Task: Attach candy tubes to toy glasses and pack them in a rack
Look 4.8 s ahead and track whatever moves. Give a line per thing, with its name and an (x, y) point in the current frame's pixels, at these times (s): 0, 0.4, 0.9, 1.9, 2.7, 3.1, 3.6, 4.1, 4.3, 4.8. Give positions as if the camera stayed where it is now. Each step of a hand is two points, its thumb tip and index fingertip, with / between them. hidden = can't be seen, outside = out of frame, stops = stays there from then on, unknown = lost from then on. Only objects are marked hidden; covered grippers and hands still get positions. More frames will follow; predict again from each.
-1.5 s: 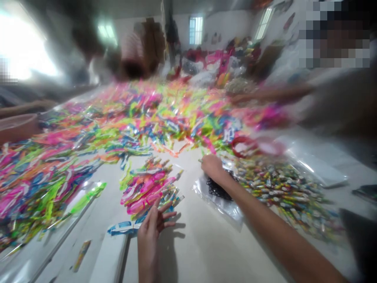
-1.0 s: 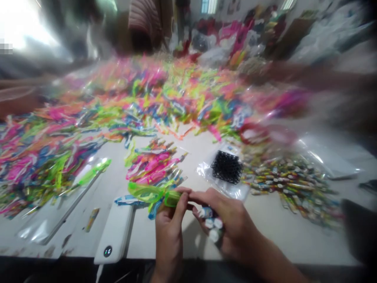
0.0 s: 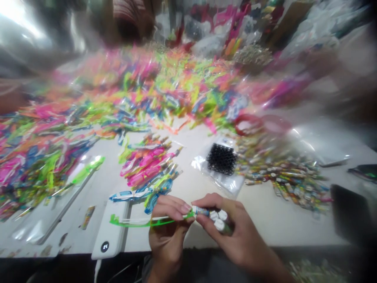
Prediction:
green toy glasses: (153, 221) (150, 178) (158, 179) stops
magenta toy glasses: (209, 124) (209, 124) (205, 121) (148, 235) (154, 243) (153, 190) (143, 174) stops
green toy glasses: hidden hidden hidden hidden hidden hidden (213, 132) (201, 137) (201, 185) (201, 211)
small bunch of candy tubes: (216, 218) (182, 168) (190, 175) (219, 198) (216, 219) (193, 194) (193, 146) (203, 138) (226, 165) (234, 192)
left hand: (190, 214)/(179, 221) (171, 182)/(169, 178) (165, 186)/(167, 180) (190, 208)/(183, 207) (195, 219)/(192, 223) (180, 189)/(174, 192) (148, 184)/(146, 177) (168, 186)/(167, 178) (185, 191)/(181, 171) (204, 215)/(209, 197)
right hand: (198, 221)/(193, 213) (174, 169)/(170, 168) (205, 129)/(208, 129) (206, 205)/(197, 189) (234, 232)/(193, 209) (194, 197)/(177, 189) (195, 148)/(187, 142) (203, 140)/(194, 136) (207, 168)/(198, 161) (220, 198)/(209, 181)

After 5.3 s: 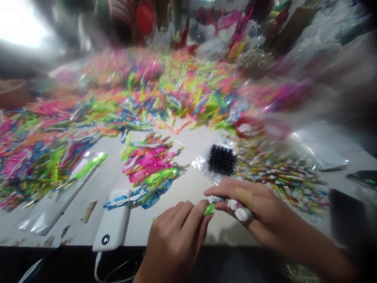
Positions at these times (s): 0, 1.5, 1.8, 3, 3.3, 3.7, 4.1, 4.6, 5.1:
green toy glasses: (188, 214) (152, 178) stops
orange toy glasses: (177, 128) (176, 125) (195, 129) (173, 207) (188, 223) (179, 220) (178, 219) (112, 232) (149, 196)
small bunch of candy tubes: (234, 208) hidden hidden (209, 196) (233, 206) (236, 220) (225, 225) (194, 176) (190, 190)
left hand: (206, 214)/(209, 206) (169, 194)/(178, 179) (179, 189)/(181, 175) (178, 200)/(190, 197) (202, 216)/(206, 209) (201, 214)/(204, 205) (196, 213)/(199, 204) (83, 236)/(125, 201) (156, 191)/(146, 181)
right hand: (232, 205)/(210, 194) (181, 136)/(181, 132) (202, 137)/(197, 136) (199, 198)/(196, 193) (214, 204)/(202, 186) (225, 211)/(205, 200) (232, 219)/(200, 201) (183, 175)/(180, 174) (172, 203)/(173, 194)

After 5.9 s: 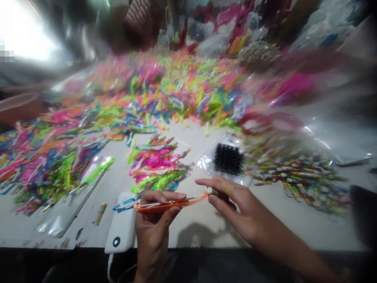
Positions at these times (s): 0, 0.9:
small bunch of candy tubes: (216, 193) (207, 202)
right hand: (208, 196)/(196, 181) (202, 205)/(196, 207)

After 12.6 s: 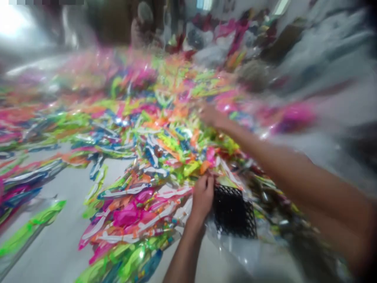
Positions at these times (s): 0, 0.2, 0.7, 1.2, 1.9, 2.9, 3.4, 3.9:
handful of candy tubes: hidden hidden (319, 251) (319, 251) (290, 246) outside outside outside
left hand: (210, 172)/(219, 178) (220, 177)/(223, 183) (197, 201)/(195, 190) (179, 199)/(175, 191) (201, 200)/(195, 192) unknown
right hand: (195, 112)/(191, 109) (278, 130)/(261, 129) (285, 279)/(271, 251) (319, 259)/(294, 231) (279, 238)/(264, 219) outside outside unknown

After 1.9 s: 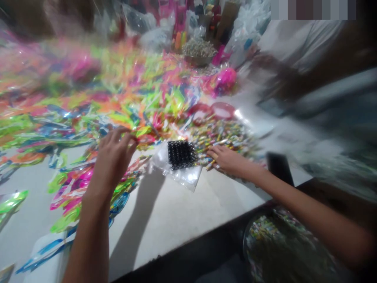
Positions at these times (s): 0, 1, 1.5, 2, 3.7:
handful of candy tubes: (214, 160) (211, 198) (204, 207) (174, 224) (103, 255)
right hand: (213, 162)/(204, 154) (205, 181)/(206, 179) (201, 188)/(204, 185) unknown

